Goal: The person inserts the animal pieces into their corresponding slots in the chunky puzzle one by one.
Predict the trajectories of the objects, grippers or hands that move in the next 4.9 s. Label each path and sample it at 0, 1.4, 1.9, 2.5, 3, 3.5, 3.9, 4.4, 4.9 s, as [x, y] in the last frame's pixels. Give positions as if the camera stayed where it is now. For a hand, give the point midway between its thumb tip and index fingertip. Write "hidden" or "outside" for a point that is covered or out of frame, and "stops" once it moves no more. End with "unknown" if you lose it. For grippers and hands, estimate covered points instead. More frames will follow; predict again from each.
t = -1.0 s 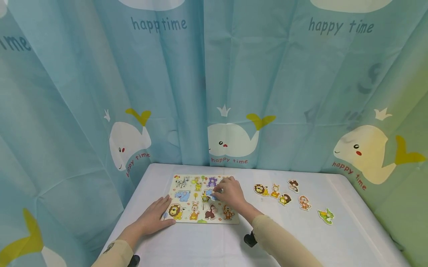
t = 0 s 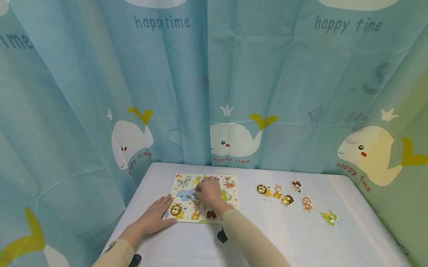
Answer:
blue elephant puzzle piece: [193, 195] [184, 196] stops
right hand: [194, 194] [184, 195] [183, 194] [183, 194] [183, 194] [183, 194] [185, 193] [195, 186] [207, 184]

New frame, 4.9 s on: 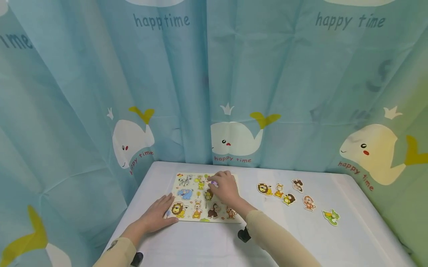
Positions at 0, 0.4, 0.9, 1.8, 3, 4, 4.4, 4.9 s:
right hand: [208, 183] [224, 182] [235, 185] [270, 193] [291, 200] stops

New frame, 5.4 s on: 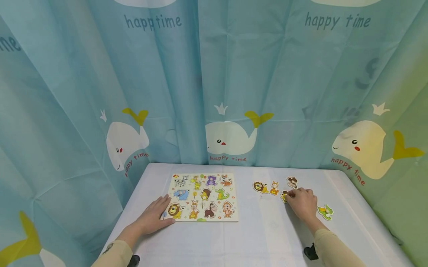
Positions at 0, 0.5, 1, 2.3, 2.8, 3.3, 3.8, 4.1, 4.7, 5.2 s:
brown hedgehog puzzle piece: [286, 196] [286, 196] [286, 196] [286, 197] [277, 189] [259, 187] [246, 186] [239, 187] [227, 191] [219, 193]
right hand: [289, 198] [289, 198] [289, 198] [289, 198] [282, 190] [261, 188] [246, 187] [240, 188] [227, 190] [219, 191]

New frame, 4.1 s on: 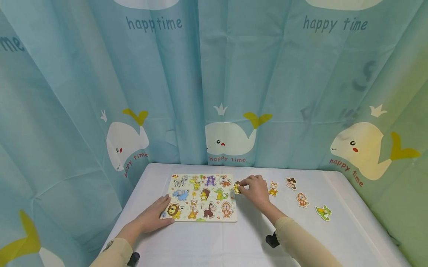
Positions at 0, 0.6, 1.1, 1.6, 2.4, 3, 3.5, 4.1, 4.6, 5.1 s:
brown hedgehog puzzle piece: [238, 188] [226, 192] [218, 193] [213, 193] [206, 195] stops
right hand: [239, 188] [226, 191] [219, 192] [213, 192] [207, 194] stops

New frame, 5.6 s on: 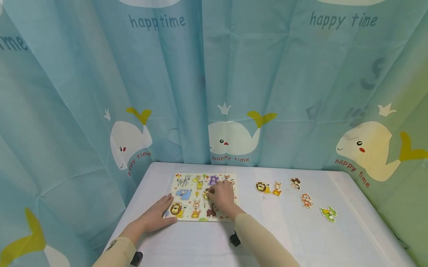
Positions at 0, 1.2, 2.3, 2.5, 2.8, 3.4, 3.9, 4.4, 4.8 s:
right hand: [208, 194] [244, 180] [316, 202] [324, 205] [334, 208] [336, 214] stops

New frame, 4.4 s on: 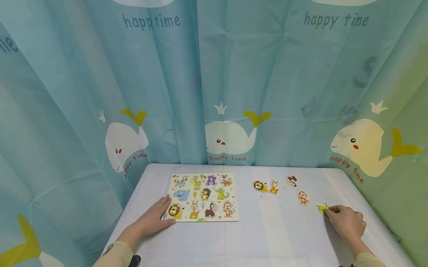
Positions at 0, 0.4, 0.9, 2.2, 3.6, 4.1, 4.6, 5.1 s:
green crocodile puzzle piece: [324, 210] [323, 210] [323, 209] [323, 209] [284, 193] [268, 192] [256, 192] [246, 192]
right hand: [330, 211] [330, 212] [330, 212] [330, 211] [287, 194] [270, 192] [257, 192] [248, 192]

